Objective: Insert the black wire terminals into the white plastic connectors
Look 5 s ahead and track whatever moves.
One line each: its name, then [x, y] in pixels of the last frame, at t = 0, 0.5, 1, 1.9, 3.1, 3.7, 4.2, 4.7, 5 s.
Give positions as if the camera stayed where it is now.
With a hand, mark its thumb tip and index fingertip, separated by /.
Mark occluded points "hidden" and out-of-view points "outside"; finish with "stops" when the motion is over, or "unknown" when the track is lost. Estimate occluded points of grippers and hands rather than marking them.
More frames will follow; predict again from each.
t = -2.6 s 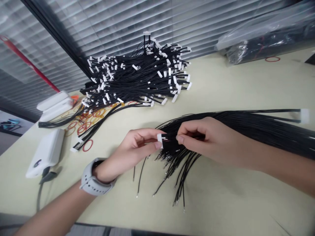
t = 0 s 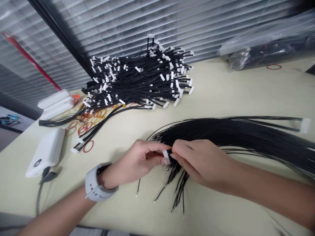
black wire harness with white connectors: [166, 157] [167, 148] [165, 147] [168, 141] [158, 143] [159, 143] [159, 142] [161, 144] [161, 144]
few black wires with metal terminals: [171, 153] [173, 145] [173, 145] hidden hidden hidden hidden hidden hidden
few black wires with metal terminals: hidden hidden hidden hidden [173, 156] [174, 144] [176, 144] [177, 145] [177, 147]
left hand: [169, 160]/[176, 156] [169, 152]/[174, 147] [167, 151]/[172, 144] [168, 151]/[176, 134] [162, 145]/[164, 147] [164, 145]/[165, 147] [162, 143]/[165, 146] [163, 145]/[165, 149] [163, 147]/[165, 149]
right hand: [176, 153]/[180, 161] [178, 145]/[182, 154] [179, 144]/[185, 151] [180, 139]/[176, 137] [178, 154]/[177, 159] [180, 142]/[178, 150] [182, 144]/[188, 153] [183, 145]/[184, 154] [184, 146]/[185, 155]

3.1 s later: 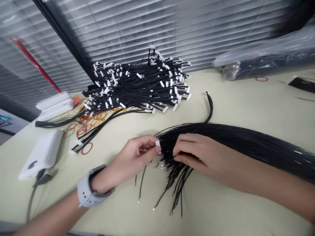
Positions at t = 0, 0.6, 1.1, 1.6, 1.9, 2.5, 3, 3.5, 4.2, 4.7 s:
black wire harness with white connectors: [158, 145] [159, 145] [159, 144] [161, 146] [161, 146] [161, 147] [162, 147] stops
few black wires with metal terminals: [172, 158] [173, 146] [176, 146] [176, 148] [176, 149] [177, 151] [177, 150] [177, 151] [176, 150] [175, 149]
left hand: [162, 147]/[164, 150] [164, 147]/[165, 149] [162, 146]/[165, 148] [163, 147]/[165, 151] [163, 149]/[165, 151] [164, 150]/[169, 149] [163, 150]/[171, 147] [164, 151]/[168, 150] [165, 151]/[167, 151] [165, 151]/[168, 152]
right hand: [177, 156]/[176, 161] [179, 145]/[178, 152] [181, 146]/[186, 156] [182, 147]/[183, 156] [182, 149]/[183, 158] [187, 150]/[188, 160] [187, 151]/[187, 160] [186, 150]/[188, 160] [185, 150]/[184, 157] [183, 148]/[183, 158]

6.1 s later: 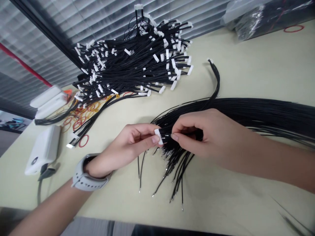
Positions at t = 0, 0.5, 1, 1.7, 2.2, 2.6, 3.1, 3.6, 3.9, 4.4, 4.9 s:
few black wires with metal terminals: [170, 135] [171, 138] [168, 139] [170, 139] [169, 137] [167, 139] [167, 140] [166, 130] [169, 126] [166, 135] [165, 140]
left hand: [162, 138]/[167, 140] [162, 139]/[167, 141] [162, 138]/[164, 143] [163, 140]/[168, 141] [163, 139]/[168, 141] [164, 140]/[166, 144] [165, 141]/[164, 148] [163, 133]/[166, 136] [160, 133]/[165, 136] [160, 135]/[164, 137] [162, 140]/[165, 144]
right hand: [178, 138]/[179, 146] [179, 139]/[181, 148] [176, 137]/[177, 144] [177, 138]/[178, 146] [175, 137]/[175, 145] [173, 136]/[175, 144] [172, 136]/[176, 143] [172, 128]/[173, 133] [177, 123]/[175, 129] [177, 132]/[177, 139] [175, 133]/[173, 143]

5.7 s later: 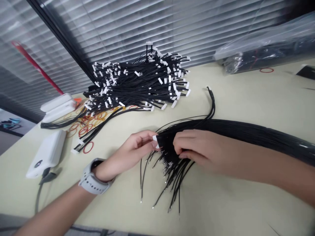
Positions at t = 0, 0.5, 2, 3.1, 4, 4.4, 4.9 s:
black wire harness with white connectors: [156, 142] [156, 142] [159, 143] [163, 149] [163, 149] [164, 151] [159, 143]
few black wires with metal terminals: [178, 155] [173, 151] [173, 140] [171, 144] [170, 148] [169, 150] hidden
left hand: [159, 143]/[161, 147] [160, 143]/[164, 145] [163, 144]/[166, 148] [165, 150]/[168, 151] [166, 149]/[169, 152] [167, 154]/[171, 156] [163, 144]/[166, 145]
right hand: [186, 151]/[184, 160] [179, 148]/[178, 153] [178, 135]/[179, 141] [176, 140]/[178, 147] [178, 145]/[175, 148] [180, 145]/[175, 154] [180, 160]/[182, 167]

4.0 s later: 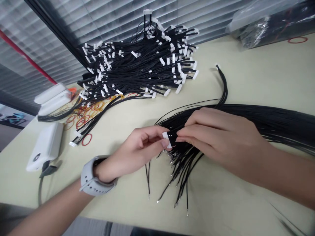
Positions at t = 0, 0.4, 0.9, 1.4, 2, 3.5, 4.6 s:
black wire harness with white connectors: [167, 140] [169, 142] [163, 133] [161, 132] [161, 132] stops
left hand: [171, 140]/[174, 143] [172, 146]/[177, 148] [167, 135]/[171, 135] [166, 131]/[168, 135] [166, 133]/[167, 137] [166, 134]/[169, 137] [167, 135]/[172, 137]
right hand: [186, 135]/[182, 138] [188, 135]/[181, 145] [187, 152]/[189, 160] [190, 140]/[181, 146] [185, 134]/[182, 140] [181, 133]/[181, 141] [178, 132]/[179, 140]

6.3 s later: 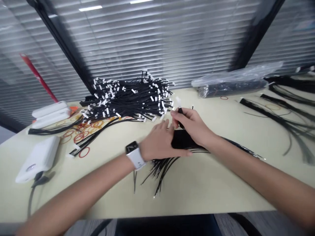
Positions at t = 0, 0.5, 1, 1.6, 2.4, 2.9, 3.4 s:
black wire harness with white connectors: [180, 113] [293, 15] hidden hidden hidden hidden hidden
black wire harness with white connectors: [106, 126] [106, 126] [106, 126] [106, 126] [106, 126] [115, 126] [169, 120]
left hand: [190, 155]/[180, 126] [187, 144]/[182, 128] [186, 144]/[181, 125] [148, 136]/[146, 135] [137, 134]/[140, 136] [127, 126]/[123, 114] [133, 131]/[136, 127]
right hand: [169, 112]/[175, 124] outside/[290, 4] unknown

